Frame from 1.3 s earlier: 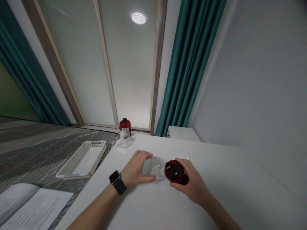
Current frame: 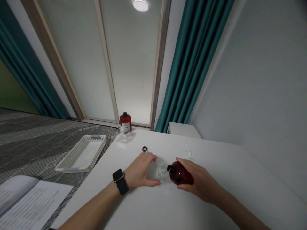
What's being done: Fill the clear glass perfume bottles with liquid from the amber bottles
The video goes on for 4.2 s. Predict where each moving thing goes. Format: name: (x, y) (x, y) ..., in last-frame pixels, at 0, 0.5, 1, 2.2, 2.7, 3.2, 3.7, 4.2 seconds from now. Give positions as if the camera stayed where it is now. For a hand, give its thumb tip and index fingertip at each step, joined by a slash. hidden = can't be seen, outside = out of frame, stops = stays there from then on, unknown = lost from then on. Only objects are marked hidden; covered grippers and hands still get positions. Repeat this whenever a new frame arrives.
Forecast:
right hand: (180, 185)/(174, 161) (182, 188)/(175, 160) (184, 189)/(175, 159) stops

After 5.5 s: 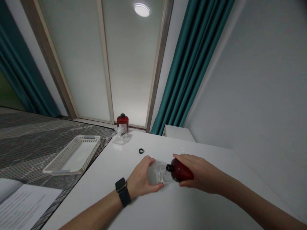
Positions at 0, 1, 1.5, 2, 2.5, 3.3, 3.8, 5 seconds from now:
uncapped amber bottle: (181, 171) (181, 170) (181, 170) (181, 170) (182, 170) (182, 170) (184, 168) (189, 196)
right hand: (181, 187)/(172, 157) (182, 187)/(172, 156) (182, 186)/(172, 156) (182, 186)/(172, 156) (182, 186)/(172, 156) (181, 186)/(171, 155) (183, 181)/(174, 153) (195, 204)/(181, 167)

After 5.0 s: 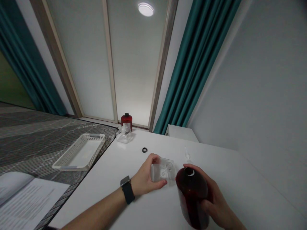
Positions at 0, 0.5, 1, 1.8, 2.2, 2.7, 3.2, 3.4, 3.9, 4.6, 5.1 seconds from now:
uncapped amber bottle: (193, 196) (192, 182) (188, 179) (189, 177) (189, 176) stops
left hand: (164, 181)/(161, 160) (165, 188)/(164, 163) (167, 191)/(165, 165) stops
right hand: (199, 205)/(185, 168) (190, 193)/(186, 164) (187, 190)/(181, 162) (189, 187)/(180, 161) stops

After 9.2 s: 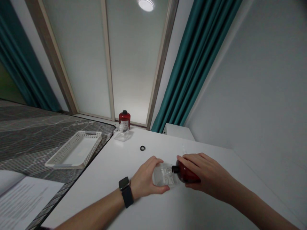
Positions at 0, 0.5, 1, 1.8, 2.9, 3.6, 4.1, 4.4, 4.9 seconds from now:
uncapped amber bottle: (187, 171) (187, 171) (187, 171) (187, 170) (187, 170) (188, 170) (191, 167) (189, 173) (188, 178)
right hand: (187, 179)/(178, 160) (188, 181)/(177, 160) (187, 179)/(177, 160) (187, 180)/(177, 159) (188, 182)/(177, 159) (188, 180)/(179, 157) (188, 174)/(186, 149) (187, 178)/(187, 155) (186, 188)/(182, 161)

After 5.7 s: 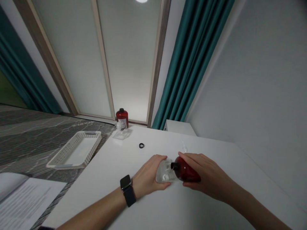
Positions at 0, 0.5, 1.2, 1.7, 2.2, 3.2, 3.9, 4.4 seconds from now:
uncapped amber bottle: (186, 170) (186, 167) (185, 165) (185, 164) (185, 164) stops
left hand: (168, 184)/(170, 160) (168, 183)/(165, 149) (168, 183)/(165, 151) stops
right hand: (186, 180)/(178, 155) (188, 177)/(178, 154) (187, 176)/(176, 154) (185, 174)/(174, 153) (185, 173)/(174, 153) stops

